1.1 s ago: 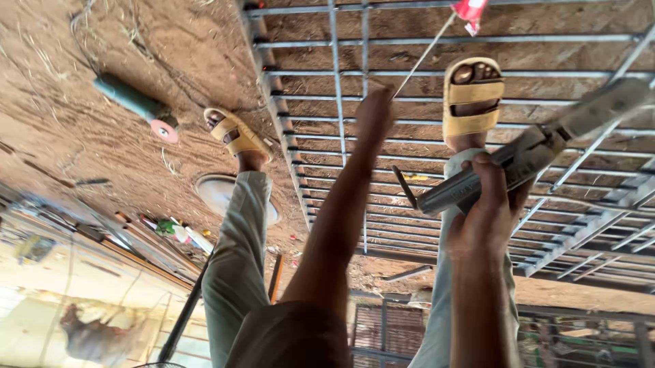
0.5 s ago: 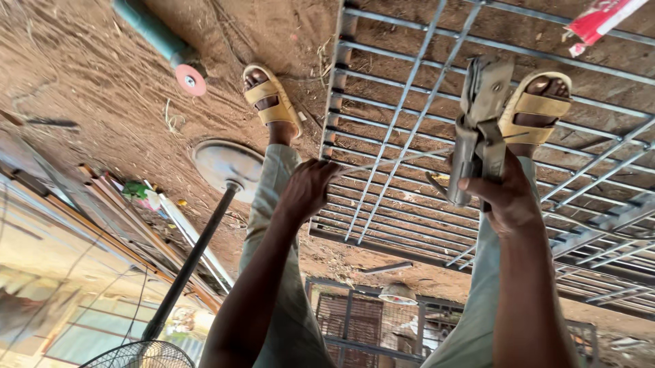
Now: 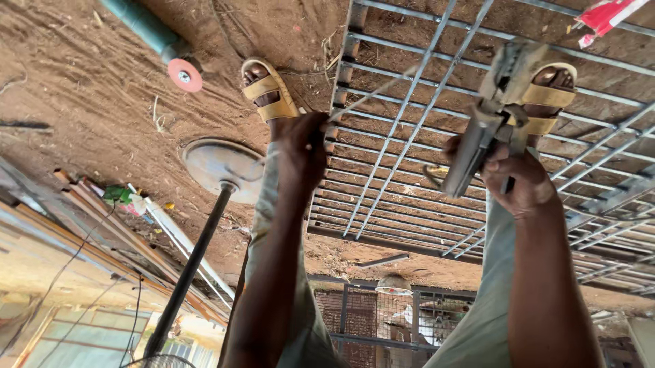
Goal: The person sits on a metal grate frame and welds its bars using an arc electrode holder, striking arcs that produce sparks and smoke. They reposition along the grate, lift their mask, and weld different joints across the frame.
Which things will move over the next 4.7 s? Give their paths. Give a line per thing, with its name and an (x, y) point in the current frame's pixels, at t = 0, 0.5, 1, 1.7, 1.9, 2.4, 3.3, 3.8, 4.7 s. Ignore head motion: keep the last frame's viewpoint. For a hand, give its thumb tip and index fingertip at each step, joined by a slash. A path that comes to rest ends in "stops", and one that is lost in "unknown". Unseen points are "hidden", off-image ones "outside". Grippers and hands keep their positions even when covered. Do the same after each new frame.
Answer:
electrode holder: (493, 117) (461, 131) (457, 128) (516, 129) (535, 115) (469, 84) (466, 93) (467, 88) (472, 80)
thin welding rod: (346, 108) (344, 112) (323, 99) (436, 60) (462, 39) (412, 18) (405, 27) (412, 23) (413, 18)
left hand: (321, 126)/(330, 120) (331, 118)/(335, 111) (316, 98)/(318, 103) (388, 156)/(392, 135) (426, 162)/(434, 134) (427, 158)/(428, 114) (434, 165)/(435, 150) (433, 160)/(438, 134) (433, 151)/(431, 111)
right hand: (488, 168)/(466, 130) (472, 171)/(440, 140) (443, 166)/(448, 137) (479, 163)/(504, 124) (488, 151)/(527, 112) (434, 115)/(471, 86) (429, 125)/(465, 95) (432, 121)/(466, 93) (437, 116)/(471, 85)

